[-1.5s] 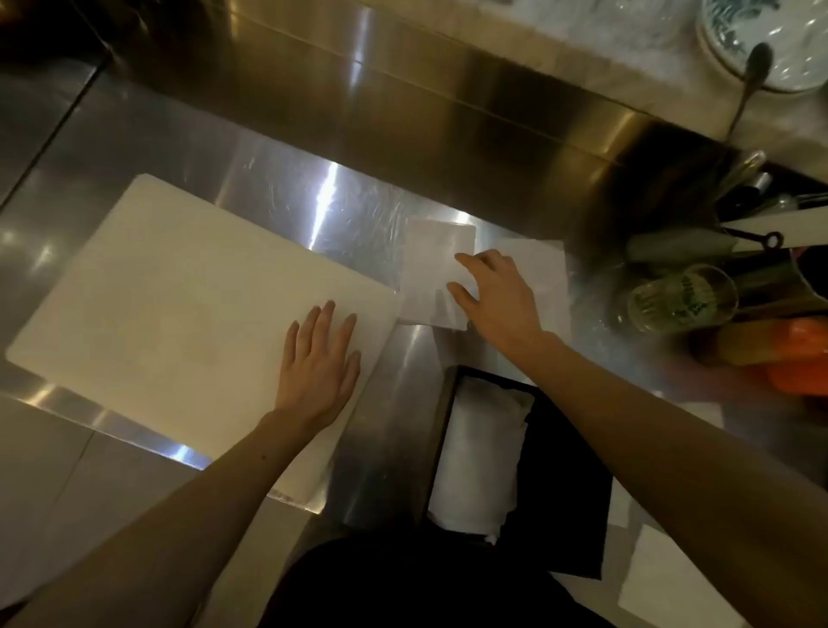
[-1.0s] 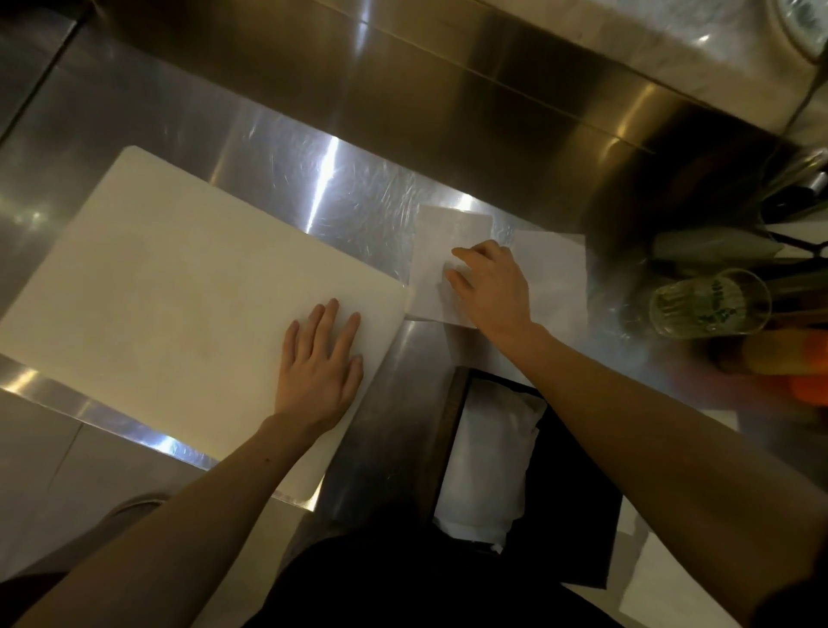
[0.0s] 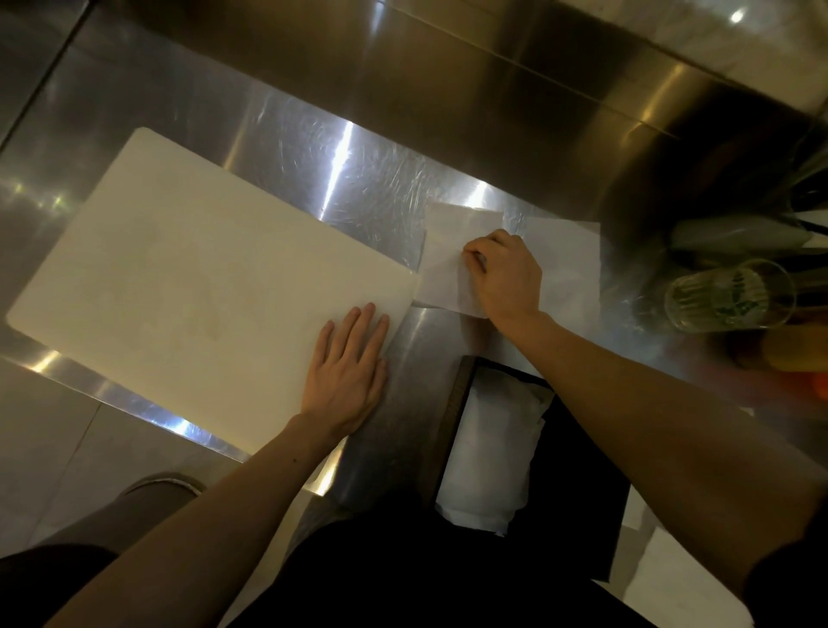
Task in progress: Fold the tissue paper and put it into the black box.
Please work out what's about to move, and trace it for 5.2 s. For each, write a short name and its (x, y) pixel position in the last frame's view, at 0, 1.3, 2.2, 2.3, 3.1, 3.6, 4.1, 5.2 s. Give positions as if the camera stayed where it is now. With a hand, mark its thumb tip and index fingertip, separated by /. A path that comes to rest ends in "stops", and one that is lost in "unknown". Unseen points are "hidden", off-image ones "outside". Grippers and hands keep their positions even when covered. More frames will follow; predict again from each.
white tissue sheet: (459, 259) (502, 435) (492, 448) (490, 447) (488, 446) (487, 452) (505, 504) (490, 443)
left hand: (382, 358)/(378, 318) (420, 401)/(429, 361) stops
right hand: (472, 251)/(469, 255) (503, 450)/(507, 441) (507, 439)/(512, 430) (502, 440)/(510, 430) (472, 425)/(487, 405) (488, 418)/(494, 401) (506, 505)/(503, 514) (501, 402)/(492, 372)

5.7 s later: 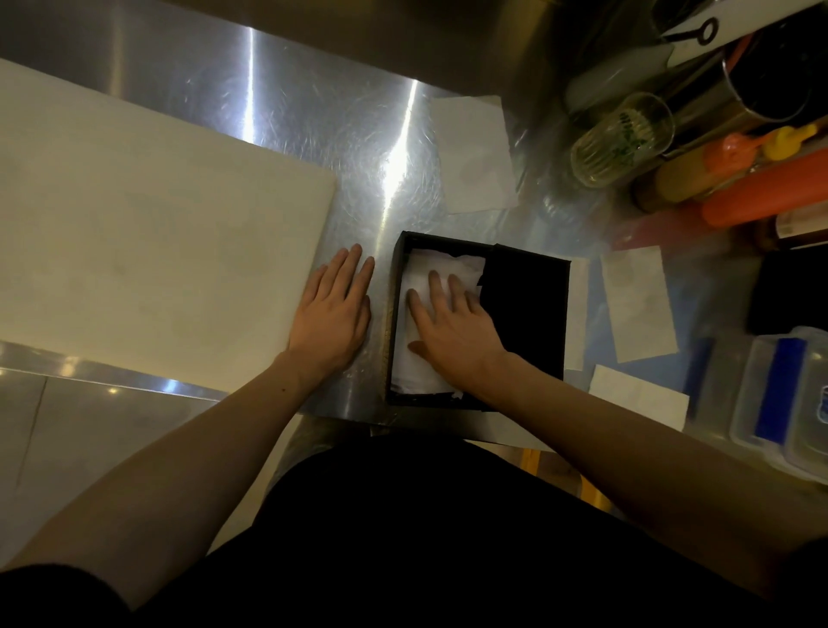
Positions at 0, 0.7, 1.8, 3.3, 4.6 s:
white tissue sheet: (472, 153) (472, 153) (470, 152) (438, 314) (432, 320)
right hand: (411, 342)/(417, 286) (458, 219)/(464, 199) (481, 145)/(480, 154) (429, 322)/(446, 313) (410, 312)/(430, 271)

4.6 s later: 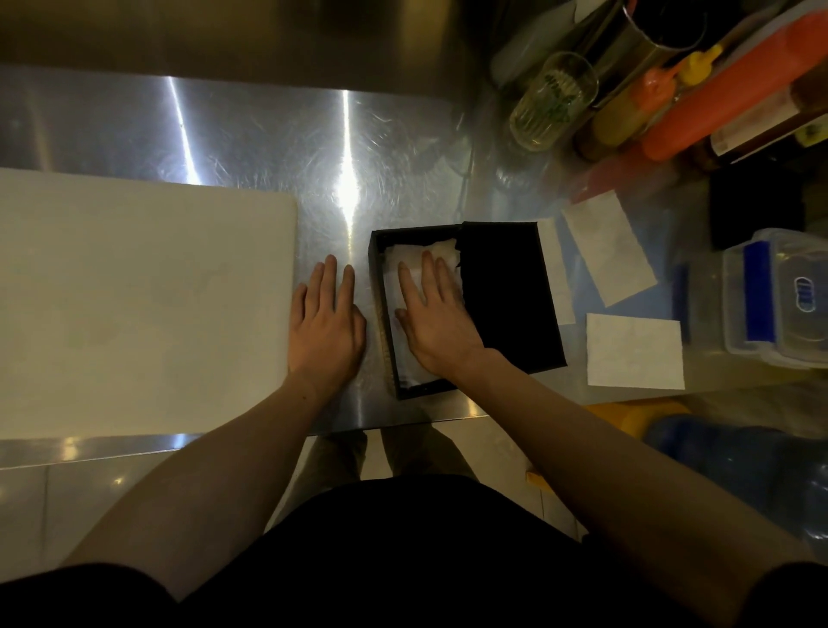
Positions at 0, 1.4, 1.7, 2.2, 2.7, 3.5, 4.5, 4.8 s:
white tissue sheet: (556, 272) (570, 262) (569, 264) (575, 277) (593, 250) (450, 296) (422, 310) (422, 311)
left hand: (353, 312)/(342, 271) (368, 324)/(340, 278) (366, 329)/(341, 279) (360, 325)/(342, 278) (363, 319)/(343, 276) stops
right hand: (399, 308)/(408, 264) (552, 267)/(551, 262) (550, 266)/(549, 263) (570, 267)/(563, 269) (601, 242)/(594, 243) (473, 284)/(472, 281) (407, 315)/(414, 272) (395, 324)/(405, 277)

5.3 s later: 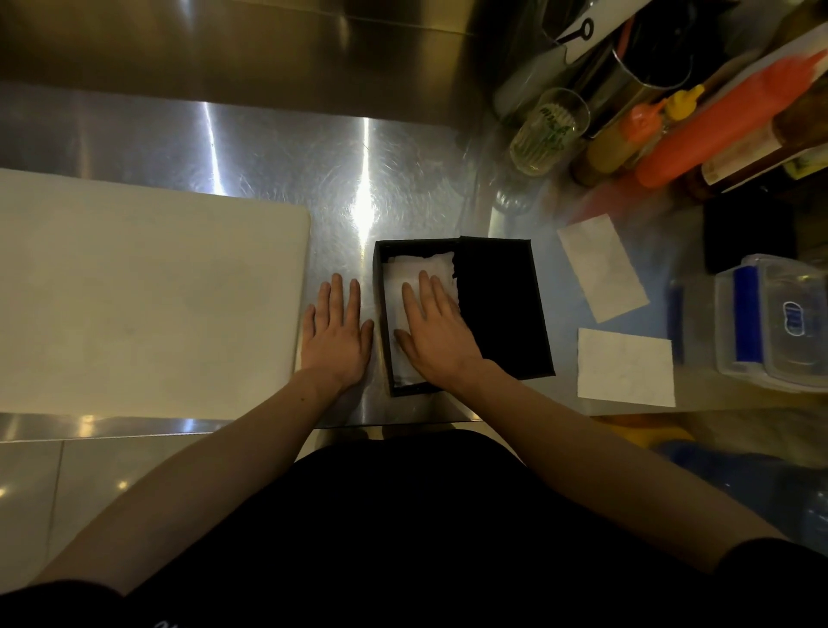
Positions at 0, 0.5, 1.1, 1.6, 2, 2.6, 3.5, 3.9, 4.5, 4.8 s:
white tissue sheet: (603, 268) (603, 268) (603, 268) (598, 267) (595, 268) (589, 261) (435, 296) (418, 314) stops
right hand: (397, 326)/(410, 282) (469, 293)/(485, 257) (593, 263)/(605, 246) (609, 264)/(612, 265) (611, 264)/(609, 271) (611, 251)/(604, 256) (459, 284)/(457, 286) (415, 313)/(428, 313) (400, 330)/(401, 285) (393, 332)/(396, 286)

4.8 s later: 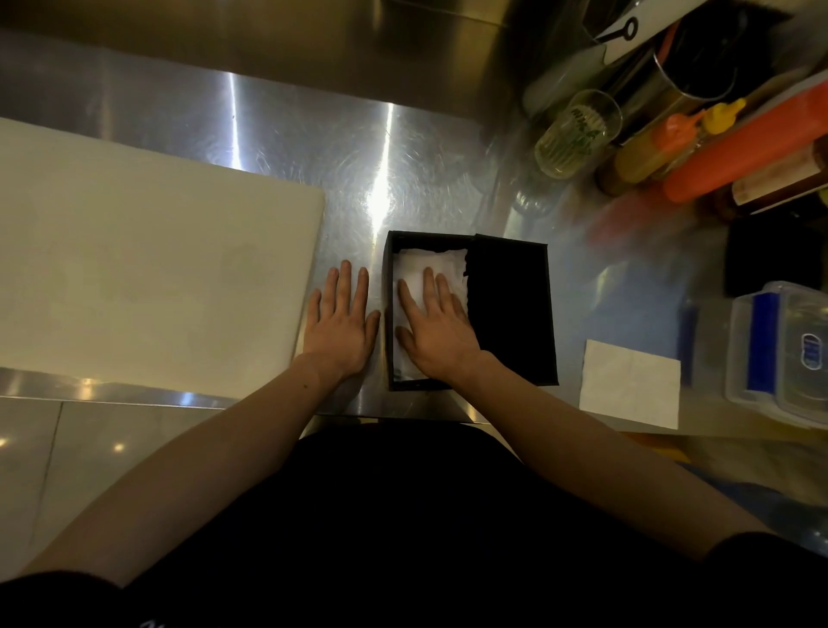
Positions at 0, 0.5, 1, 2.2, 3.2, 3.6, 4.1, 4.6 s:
white tissue sheet: (630, 383) (630, 383) (630, 383) (615, 378) (593, 332) (500, 317) (422, 313) (427, 312)
left hand: (374, 310)/(358, 270) (373, 311)/(357, 271) (373, 311)/(357, 270) (375, 344)/(360, 303) (369, 355)/(357, 313) stops
right hand: (398, 325)/(404, 278) (425, 308)/(437, 261) (534, 321)/(547, 288) (624, 381)/(623, 372) (618, 330)/(616, 321) (525, 306)/(525, 297) (454, 298)/(460, 291) (407, 317)/(413, 282)

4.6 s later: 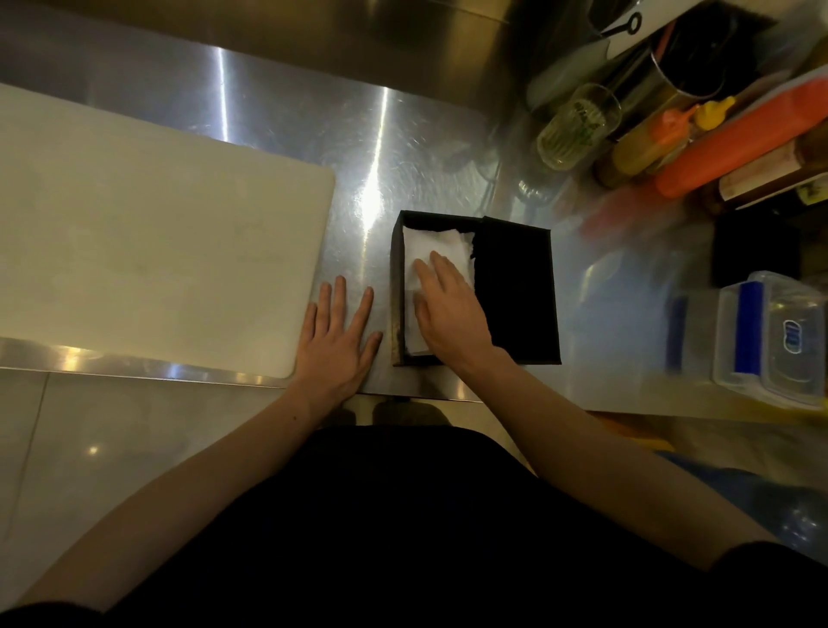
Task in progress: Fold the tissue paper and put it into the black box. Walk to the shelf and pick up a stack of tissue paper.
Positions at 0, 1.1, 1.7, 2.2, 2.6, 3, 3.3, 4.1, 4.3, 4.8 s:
left hand: (376, 330)/(363, 287) (375, 331)/(362, 289) (376, 323)/(365, 283) (346, 345)/(329, 303) (234, 563)/(192, 522) outside outside unknown
right hand: (417, 294)/(422, 261) (405, 304)/(416, 259) (466, 307)/(483, 262) (427, 324)/(429, 272) (304, 480)/(267, 428) outside outside unknown

